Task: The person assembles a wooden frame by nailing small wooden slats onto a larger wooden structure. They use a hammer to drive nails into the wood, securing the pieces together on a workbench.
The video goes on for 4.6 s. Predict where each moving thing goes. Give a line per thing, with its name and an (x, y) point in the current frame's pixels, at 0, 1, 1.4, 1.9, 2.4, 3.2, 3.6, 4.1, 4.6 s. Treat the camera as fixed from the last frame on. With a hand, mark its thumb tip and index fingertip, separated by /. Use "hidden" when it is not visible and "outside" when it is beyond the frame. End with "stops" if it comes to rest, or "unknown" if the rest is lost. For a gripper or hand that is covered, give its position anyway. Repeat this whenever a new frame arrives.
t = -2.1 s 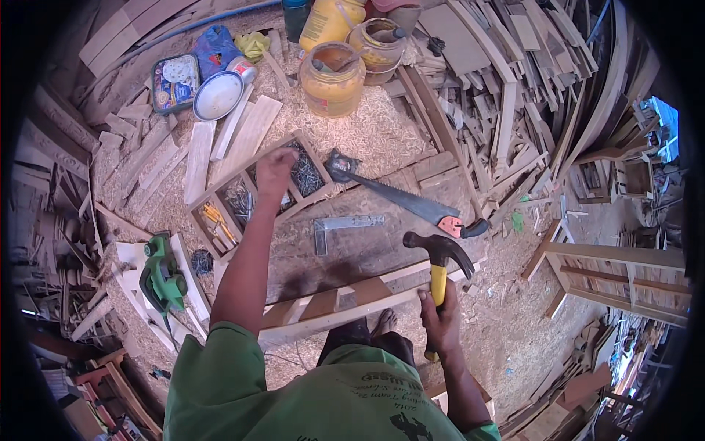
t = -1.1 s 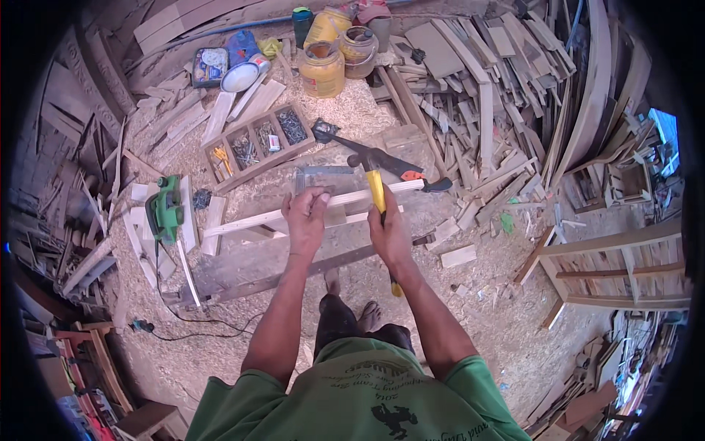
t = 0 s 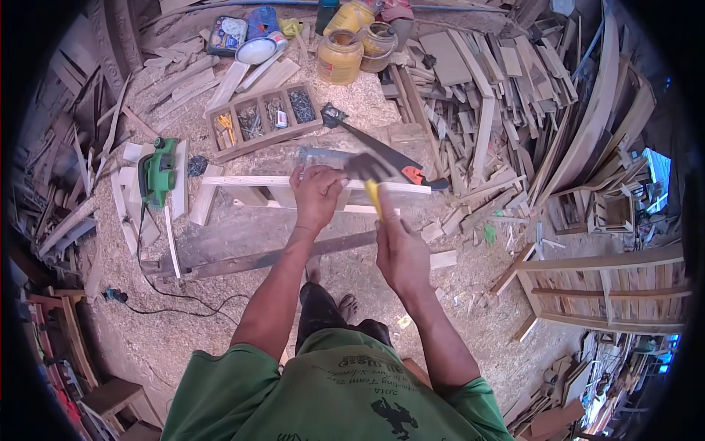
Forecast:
claw hammer with yellow and black handle: (380, 209) (354, 235) (347, 207) (342, 192) (323, 182) (398, 176) (395, 122) (369, 177) (394, 217)
ladder-like wooden frame: (308, 193) (267, 183) (266, 184) (265, 192) (266, 192) (268, 196) (268, 195) (272, 195) (264, 188)
left hand: (343, 185)/(345, 181) (285, 170)/(276, 161) (288, 172)/(278, 164) (290, 181)/(282, 170) (290, 173)/(282, 163) (297, 180)/(286, 164) (293, 182)/(280, 157) (299, 183)/(284, 157) (295, 167)/(296, 153)
right hand: (383, 226)/(393, 187) (346, 246)/(340, 228) (339, 215)/(329, 201) (340, 206)/(345, 155) (328, 195)/(325, 151) (346, 186)/(365, 149) (373, 147)/(386, 101) (349, 190)/(370, 146) (392, 219)/(401, 193)

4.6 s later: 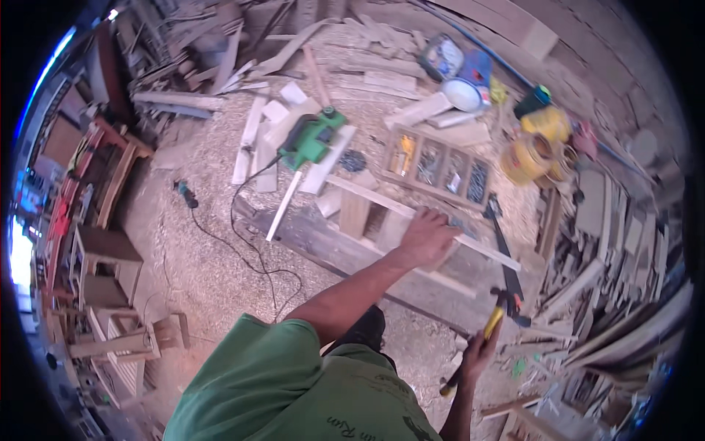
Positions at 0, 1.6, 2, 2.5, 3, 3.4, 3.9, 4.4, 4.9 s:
claw hammer with yellow and black handle: (485, 334) (482, 316) stops
ladder-like wooden frame: (402, 229) (402, 253) stops
thin pale wooden strip: (284, 205) (463, 261) (474, 255) (476, 250) (476, 250) (477, 249) (479, 244) (480, 256) (465, 299)
yellow pencil: hidden hidden (548, 252) (471, 241) (465, 246) (464, 246) (465, 247) (479, 280) (458, 303)
left hand: (448, 243)/(456, 231) (448, 265)/(448, 262) (460, 255)/(460, 255) (458, 255)/(456, 254) (452, 255)/(454, 255) (452, 254)/(454, 256) (455, 257)/(457, 257) (456, 274)/(458, 282) (420, 286)/(419, 284)
right hand: (481, 333)/(501, 318) (636, 244)/(636, 228) (533, 243)/(531, 240) (467, 240)/(465, 239) (462, 245)/(460, 243) (460, 248)/(458, 244) (460, 248)/(458, 246) (473, 295)/(477, 275) (455, 320)/(455, 302)

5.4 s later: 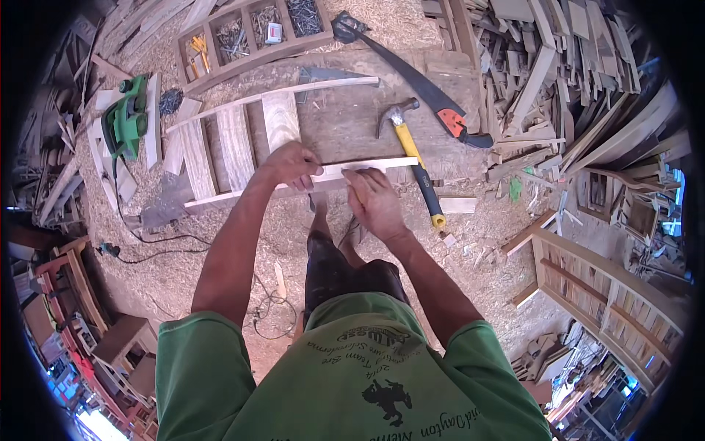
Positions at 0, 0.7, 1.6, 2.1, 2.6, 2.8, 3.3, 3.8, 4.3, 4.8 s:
ladder-like wooden frame: (270, 139) (270, 139) (270, 139) (270, 139) (270, 139) (270, 139) (270, 139) (268, 151) (260, 146) (247, 157)
thin pale wooden strip: (361, 168) (361, 167) (266, 115) (142, 142) stops
short flat wooden slat: (181, 135) (181, 135) (181, 135) (181, 135) (181, 135) (132, 153) (275, 113) (316, 52) (350, 140) (400, 172)
yellow pencil: (364, 166) (347, 179) (346, 190) (305, 11) hidden hidden hidden hidden hidden hidden
left hand: (320, 171)/(317, 172) (323, 171)/(317, 172) (259, 166)/(261, 158) (178, 165)/(165, 157) (162, 166)/(151, 143) (137, 184)/(124, 164) (289, 168)/(271, 147) (299, 115)/(273, 97) (267, 109)/(266, 103) (252, 150)/(241, 132)
right hand: (351, 192)/(348, 172) (338, 200)/(334, 182) (337, 193)/(334, 179) (261, 32)/outside unknown

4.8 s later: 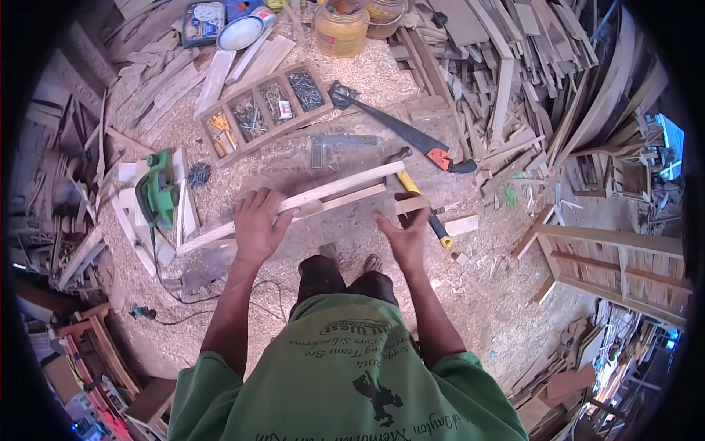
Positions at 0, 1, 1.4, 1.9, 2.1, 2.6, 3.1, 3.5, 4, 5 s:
claw hammer with yellow and black handle: (419, 198) (419, 198) (419, 198) (419, 198) (419, 198) (419, 198) (416, 198) (426, 234) (409, 230) (390, 234)
short flat wooden slat: (409, 209) (361, 194) (362, 196) (362, 192) (361, 190) (367, 197) (358, 208) stops
left hand: (294, 211)/(282, 198) (362, 200)/(350, 173) (356, 201)/(348, 175) (347, 192)/(345, 169) (339, 191)/(335, 176) (342, 191)/(338, 175) (344, 203)/(328, 182) (343, 196)/(326, 177) (342, 192)/(323, 177) (333, 193)/(324, 177)
right hand: (375, 217)/(405, 195) (338, 202)/(365, 173) (336, 204)/(360, 179) (332, 199)/(356, 175) (328, 196)/(356, 173) (333, 196)/(357, 176) (419, 206)/(423, 193) (421, 217)/(427, 198) (400, 215)/(411, 191) (381, 220)/(387, 201)

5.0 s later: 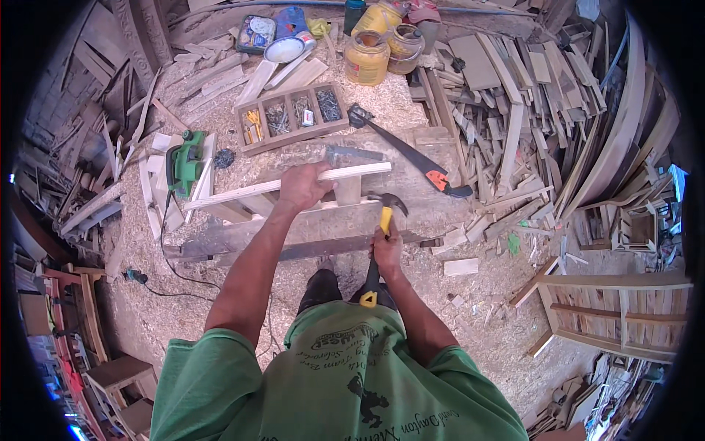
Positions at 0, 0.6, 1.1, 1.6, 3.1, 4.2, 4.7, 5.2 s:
claw hammer with yellow and black handle: (381, 240) (390, 235) (384, 239) (408, 224) (389, 189) (385, 213) (367, 206) (376, 208)
ladder-like wooden frame: (289, 195) (287, 195) (288, 196) (288, 201) (315, 195) (284, 205) stops
left hand: (333, 187)/(329, 174) (329, 186)/(327, 173) (329, 187)/(326, 173) (332, 192)/(331, 179) (307, 112)/(310, 111) (337, 184)/(339, 181) (338, 183)/(339, 179) (330, 192)/(331, 174)
right hand: (375, 227)/(384, 212) (382, 222)/(390, 205) (379, 225)/(387, 207) (393, 208)/(405, 198) (373, 179)/(386, 182) (378, 218)/(390, 174) (365, 215)/(366, 176) (376, 216)/(381, 182)

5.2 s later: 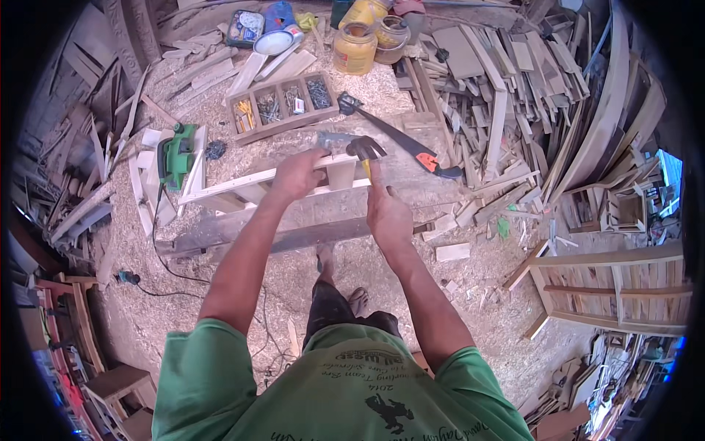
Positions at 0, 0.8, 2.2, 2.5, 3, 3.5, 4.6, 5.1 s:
claw hammer with yellow and black handle: (374, 185) (407, 159) (371, 174) (373, 192) (405, 217) (416, 247) (371, 193) (404, 220)
ladder-like wooden frame: (278, 185) (284, 185) (275, 189) (283, 187) (284, 186) (299, 202) (291, 215) (289, 175)
short flat wooden slat: (342, 175) (342, 178) (342, 178) (344, 179) (342, 177) (351, 197) (354, 206) (344, 159)
left hand: (327, 174)/(328, 156) (330, 172)/(328, 160) (330, 172)/(327, 161) (332, 174)/(330, 162) (335, 173)/(332, 162) (344, 173)/(340, 164) (346, 196)/(336, 174) (329, 161)/(323, 152)
right hand: (373, 195)/(378, 160) (393, 163)/(421, 114) (372, 183)/(380, 145) (380, 208)/(380, 177) (401, 224)/(401, 200) (410, 250)/(422, 224) (367, 199)/(374, 178) (398, 223)/(415, 202)

